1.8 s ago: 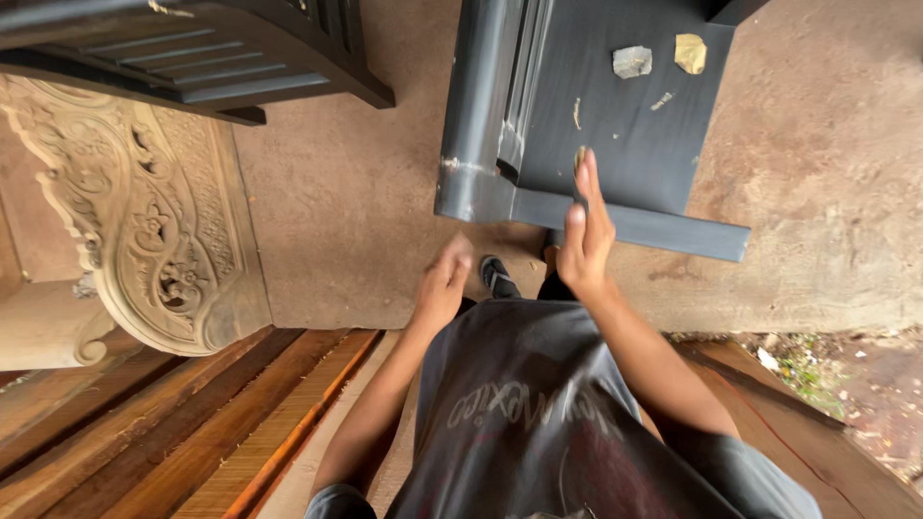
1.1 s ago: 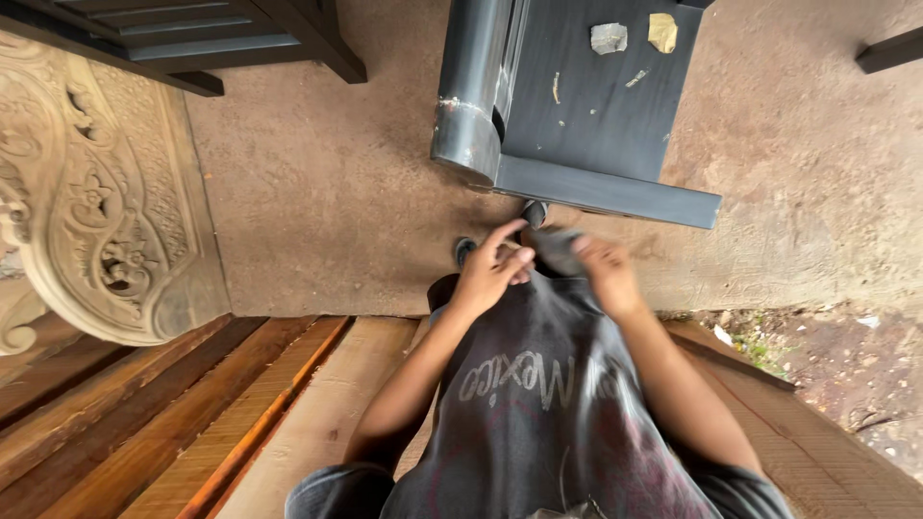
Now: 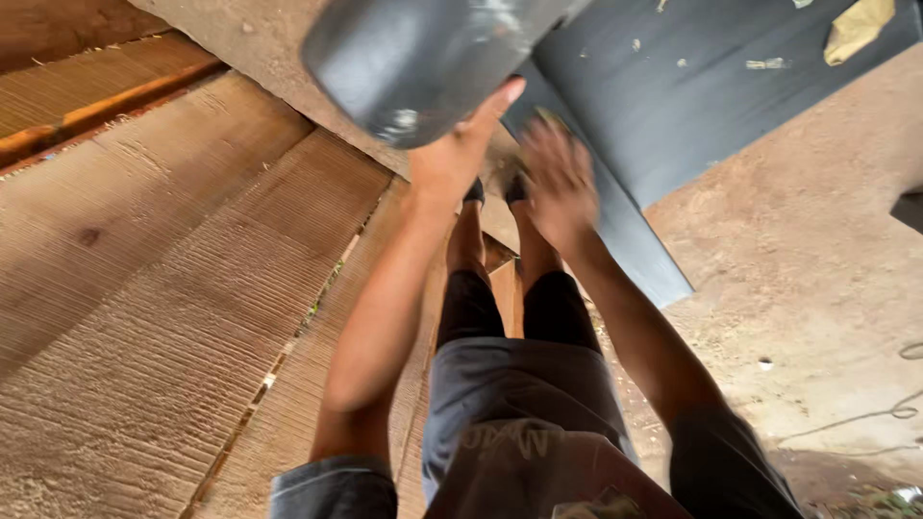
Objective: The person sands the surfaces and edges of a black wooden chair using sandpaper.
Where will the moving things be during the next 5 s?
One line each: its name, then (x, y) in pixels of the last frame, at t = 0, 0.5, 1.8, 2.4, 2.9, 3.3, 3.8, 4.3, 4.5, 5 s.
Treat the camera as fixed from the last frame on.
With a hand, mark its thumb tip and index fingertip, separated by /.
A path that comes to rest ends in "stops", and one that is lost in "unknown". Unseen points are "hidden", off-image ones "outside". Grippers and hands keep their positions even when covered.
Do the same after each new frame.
folded dark sandpaper: (545, 127) (618, 186) (647, 279) (775, 311) (739, 305) (613, 268) (599, 256) (609, 263) (629, 269) (669, 259)
left hand: (511, 106)/(490, 82) (458, 119)/(403, 96) (396, 121)/(360, 112) (402, 121)/(352, 117) (400, 102)/(334, 114) (437, 145)/(375, 149) (431, 152)/(368, 159) (436, 161)/(367, 163) (428, 160)/(362, 163) (434, 155)/(376, 156)
right hand: (534, 186)/(541, 151) (606, 187)/(601, 170) (590, 288)/(590, 252) (745, 325)/(740, 304) (732, 314)/(728, 287) (620, 280)/(610, 254) (606, 273)/(589, 247) (620, 283)/(605, 257) (642, 287)/(624, 264) (680, 272)/(657, 253)

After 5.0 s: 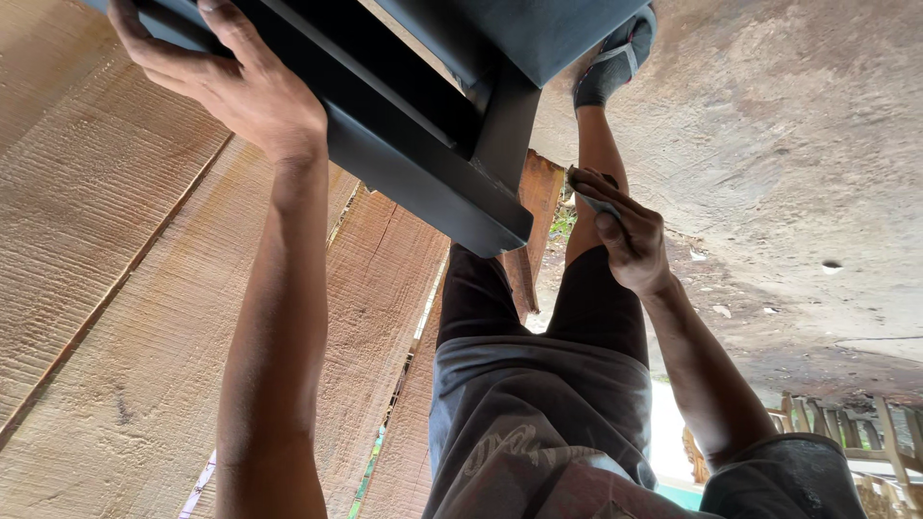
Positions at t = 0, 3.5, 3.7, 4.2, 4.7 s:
folded dark sandpaper: (591, 195) (497, 183) (517, 195) (483, 194) (405, 171)
left hand: (213, 20)/(122, 19) (228, 25)/(175, 30) (227, 25)/(177, 31) (217, 22)/(175, 27) (148, 29)/(108, 28)
right hand: (601, 216)/(580, 184) (515, 209)/(496, 176) (523, 215)/(509, 187) (482, 205)/(465, 166) (404, 187)/(378, 145)

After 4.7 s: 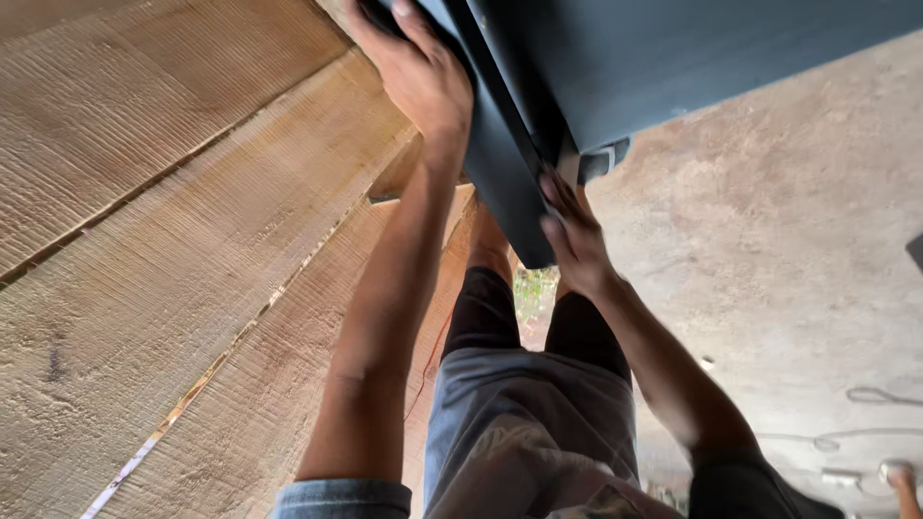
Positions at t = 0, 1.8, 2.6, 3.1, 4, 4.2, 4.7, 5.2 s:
folded dark sandpaper: (549, 195) (564, 206) (574, 131) (589, 156) (624, 212) (635, 207) outside outside
grey sandpaper with yellow backing: hidden hidden outside outside (446, 37) outside hidden hidden
right hand: (539, 207)/(537, 168) (551, 195)/(544, 172) (565, 143)/(561, 135) outside (638, 208)/(634, 191) (660, 210)/(647, 190) outside outside

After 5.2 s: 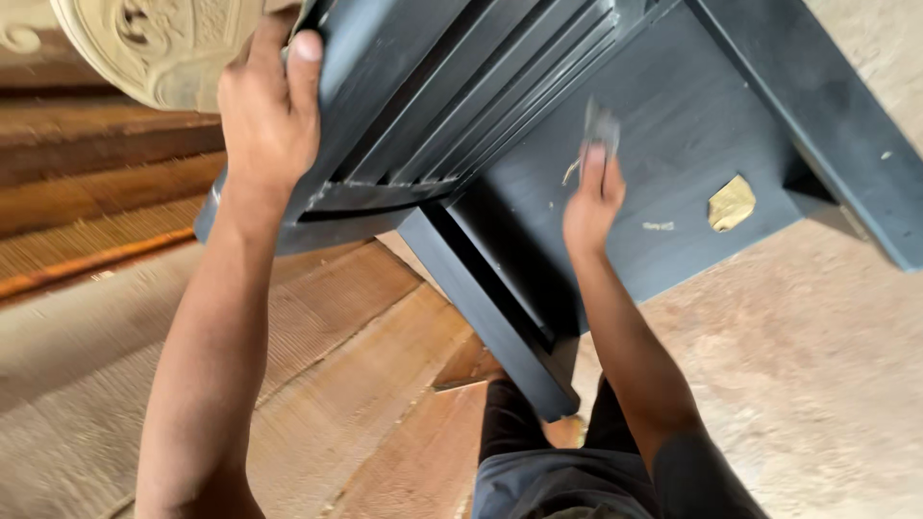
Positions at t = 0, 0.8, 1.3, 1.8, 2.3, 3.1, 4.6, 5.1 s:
folded dark sandpaper: (600, 130) (676, 168) (704, 316) (735, 387) (701, 254) hidden (741, 78) (711, 35)
grey sandpaper with yellow backing: (306, 17) (586, 210) (586, 210) (593, 239) (629, 217) (530, 237) (637, 122) (675, 130)
left hand: (304, 39)/(300, 17) (521, 241)/(538, 230) (560, 235)/(560, 214) (576, 232)/(584, 223) (593, 223)/(588, 203) (494, 254)/(506, 244) (610, 192)/(624, 133) (619, 199)/(654, 141)
right hand: (599, 148)/(601, 121) (666, 184)/(674, 166) (708, 328)/(701, 309) (741, 398)/(736, 376) (708, 268)/(698, 243) (646, 74)/(614, 75) (745, 86)/(758, 73) (716, 34)/(722, 24)

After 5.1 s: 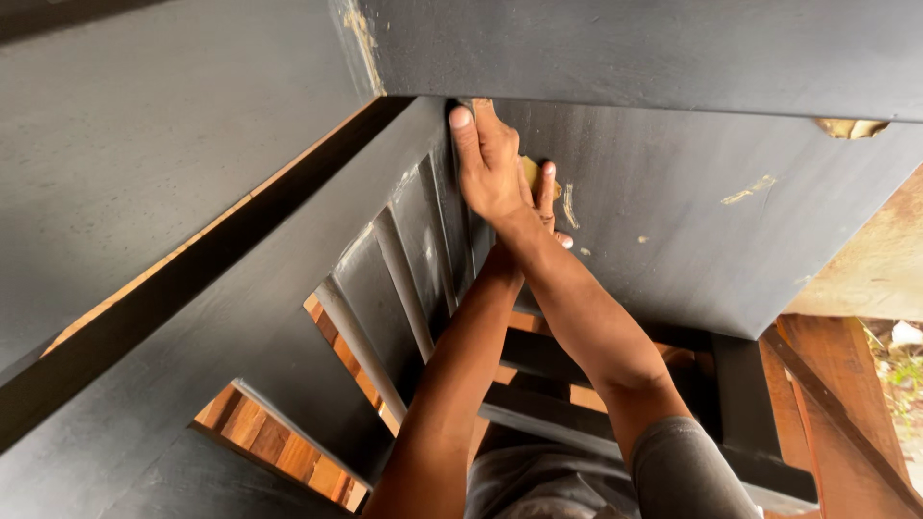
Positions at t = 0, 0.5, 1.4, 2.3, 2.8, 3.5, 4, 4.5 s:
folded dark sandpaper: (464, 110) (441, 110) (464, 100) (493, 79) (493, 88) (492, 101) (672, 116) (542, 138)
grey sandpaper with yellow backing: (534, 176) (520, 170) (532, 165) (553, 172) (566, 178) (567, 178) (576, 176) hidden
left hand: (573, 217)/(543, 166) (551, 198)/(503, 151) (560, 196)/(537, 152) (570, 194)/(539, 141) (562, 162)/(549, 144) (585, 202)/(556, 136) (578, 146)/(569, 113) unknown
right hand: (460, 122)/(468, 75) (441, 131)/(436, 77) (454, 105)/(450, 69) (496, 78)/(491, 79) (504, 45)/(507, 56) (524, 69)/(504, 80) (720, 130)/(667, 113) (534, 169)/(530, 121)

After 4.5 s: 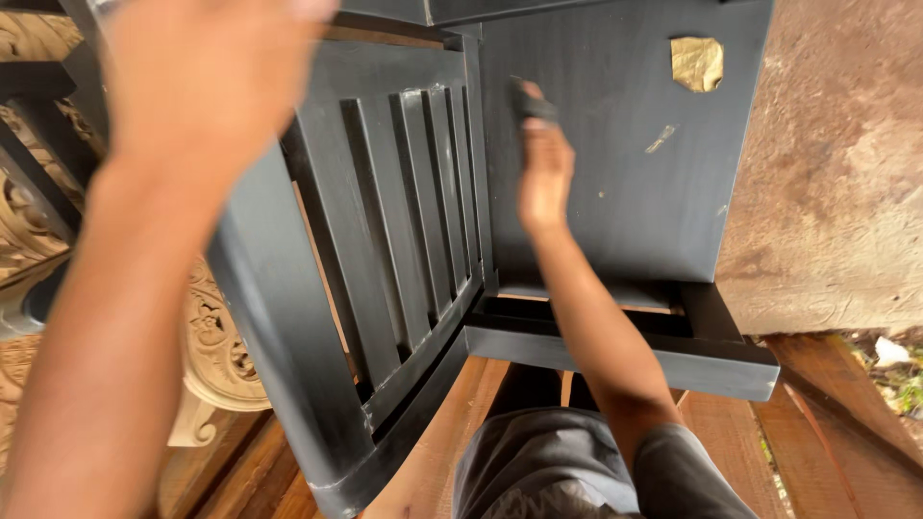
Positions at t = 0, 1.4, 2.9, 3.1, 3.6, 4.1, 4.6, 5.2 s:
folded dark sandpaper: (531, 104) (483, 182) (446, 193) (458, 244) (486, 362) (555, 366) outside outside
grey sandpaper with yellow backing: hidden outside (369, 374) (378, 347) (440, 337) (410, 410) (443, 396) (734, 502)
right hand: (527, 122)/(520, 97) (479, 174)/(487, 146) (448, 245)/(449, 196) (442, 282)/(435, 232) (476, 412)/(477, 362) (555, 389)/(554, 361) outside outside

